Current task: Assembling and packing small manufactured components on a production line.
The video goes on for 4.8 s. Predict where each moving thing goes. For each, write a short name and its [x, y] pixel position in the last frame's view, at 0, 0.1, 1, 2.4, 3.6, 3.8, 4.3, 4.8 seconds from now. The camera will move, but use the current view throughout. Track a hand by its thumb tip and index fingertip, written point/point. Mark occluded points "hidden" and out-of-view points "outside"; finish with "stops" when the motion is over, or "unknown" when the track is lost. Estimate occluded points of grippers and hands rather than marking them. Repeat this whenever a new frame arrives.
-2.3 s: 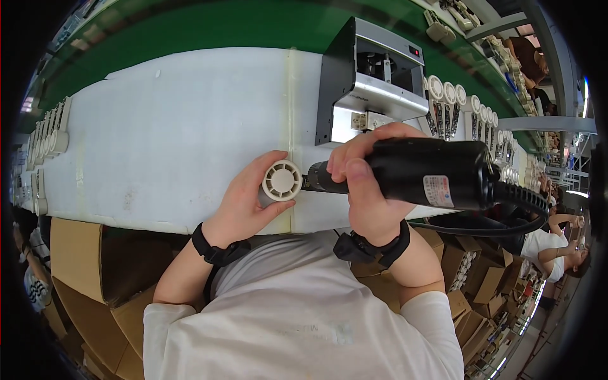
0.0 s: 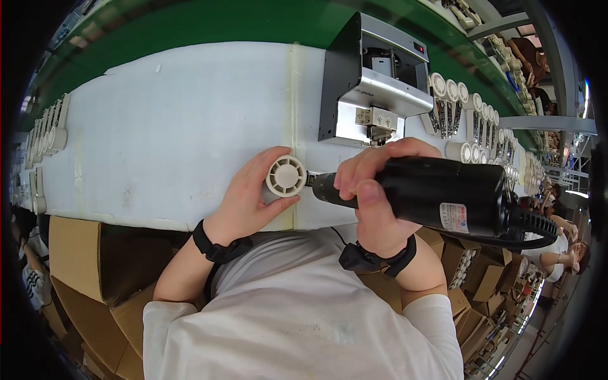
black electric screwdriver: [423, 193] [420, 193] [398, 190] [445, 200] [469, 249] [488, 259] [489, 158] [464, 126]
white handheld fan with exposed circuit board: hidden hidden [302, 175] [69, 112] [65, 130] stops
white handheld fan with exposed circuit board: hidden hidden hidden [477, 115] [417, 107] [459, 138] [299, 188] [302, 185]
right hand: [348, 187]/[387, 145] [346, 185]/[384, 144] [348, 180]/[374, 157] [429, 193]/[439, 172] [473, 241]/[478, 225] [488, 255]/[495, 235] [462, 136]/[479, 119] [422, 111]/[442, 94]

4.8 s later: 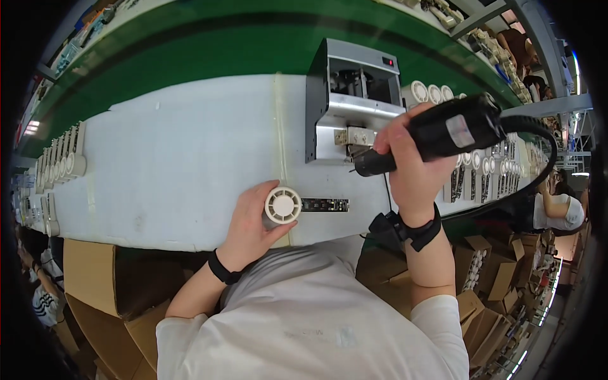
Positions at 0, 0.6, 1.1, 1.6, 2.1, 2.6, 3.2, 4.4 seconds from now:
black electric screwdriver: [433, 134] [434, 201] [425, 206] [416, 196] [439, 147] [432, 215] [420, 227] [396, 198]
right hand: [390, 126]/[408, 106] [404, 190]/[427, 167] [393, 196]/[416, 176] [375, 189]/[399, 167] [405, 127]/[424, 111] [408, 211]/[430, 182] [386, 221]/[410, 201] [352, 193]/[382, 156]

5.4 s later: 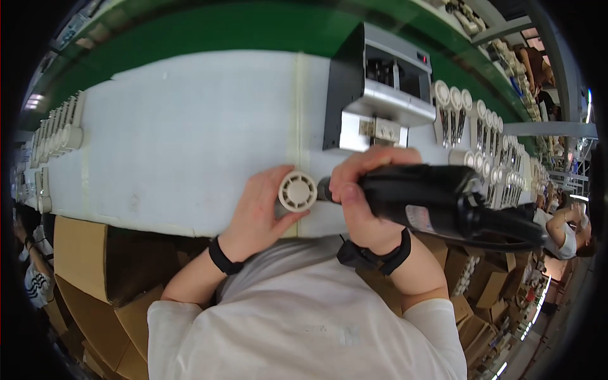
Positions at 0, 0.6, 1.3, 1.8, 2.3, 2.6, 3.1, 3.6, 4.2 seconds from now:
black electric screwdriver: [409, 195] [482, 154] [430, 228] [405, 224] [402, 226] [395, 226] [440, 221] [428, 218] [446, 229]
white handheld fan with exposed circuit board: [301, 192] [308, 194] [307, 196] [305, 195] [303, 194] [301, 193] [301, 198] [86, 115] [83, 125]
right hand: [338, 187]/[367, 161] [455, 129]/[475, 116] [396, 228]/[427, 184] [371, 220]/[404, 177] [369, 224]/[399, 188] [351, 220]/[382, 196] [429, 214]/[454, 170] [421, 209]/[438, 172] [432, 224]/[441, 200]

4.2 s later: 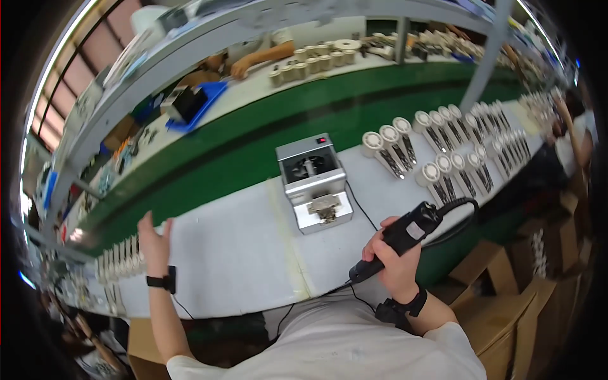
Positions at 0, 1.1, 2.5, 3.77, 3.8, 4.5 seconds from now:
black electric screwdriver: [397, 240] [460, 234] [360, 217] [349, 181] [349, 183] [363, 234]
white handheld fan with exposed circuit board: [432, 180] [339, 265] [311, 256] [295, 260] stops
left hand: [167, 220]/[149, 211] [332, 277]/[329, 245] [306, 267]/[309, 258] [296, 279]/[280, 251] stops
right hand: [375, 243]/[382, 222] [453, 228]/[454, 213] [339, 218]/[349, 197] [327, 184]/[333, 163] [325, 185]/[331, 164] [341, 234]/[355, 213]

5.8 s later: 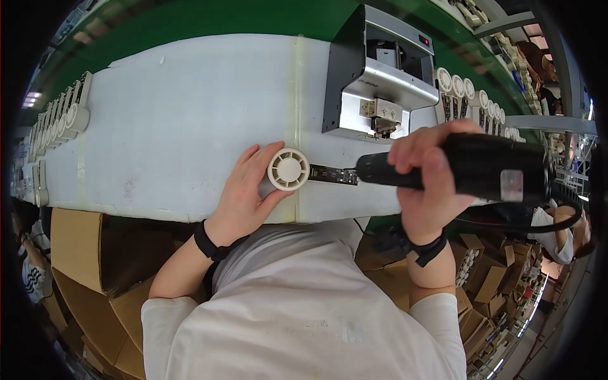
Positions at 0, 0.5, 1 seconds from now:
black electric screwdriver: [456, 167] [417, 152] [402, 151]
right hand: [425, 147]/[448, 118] [352, 142]/[380, 108] [318, 144]/[338, 120]

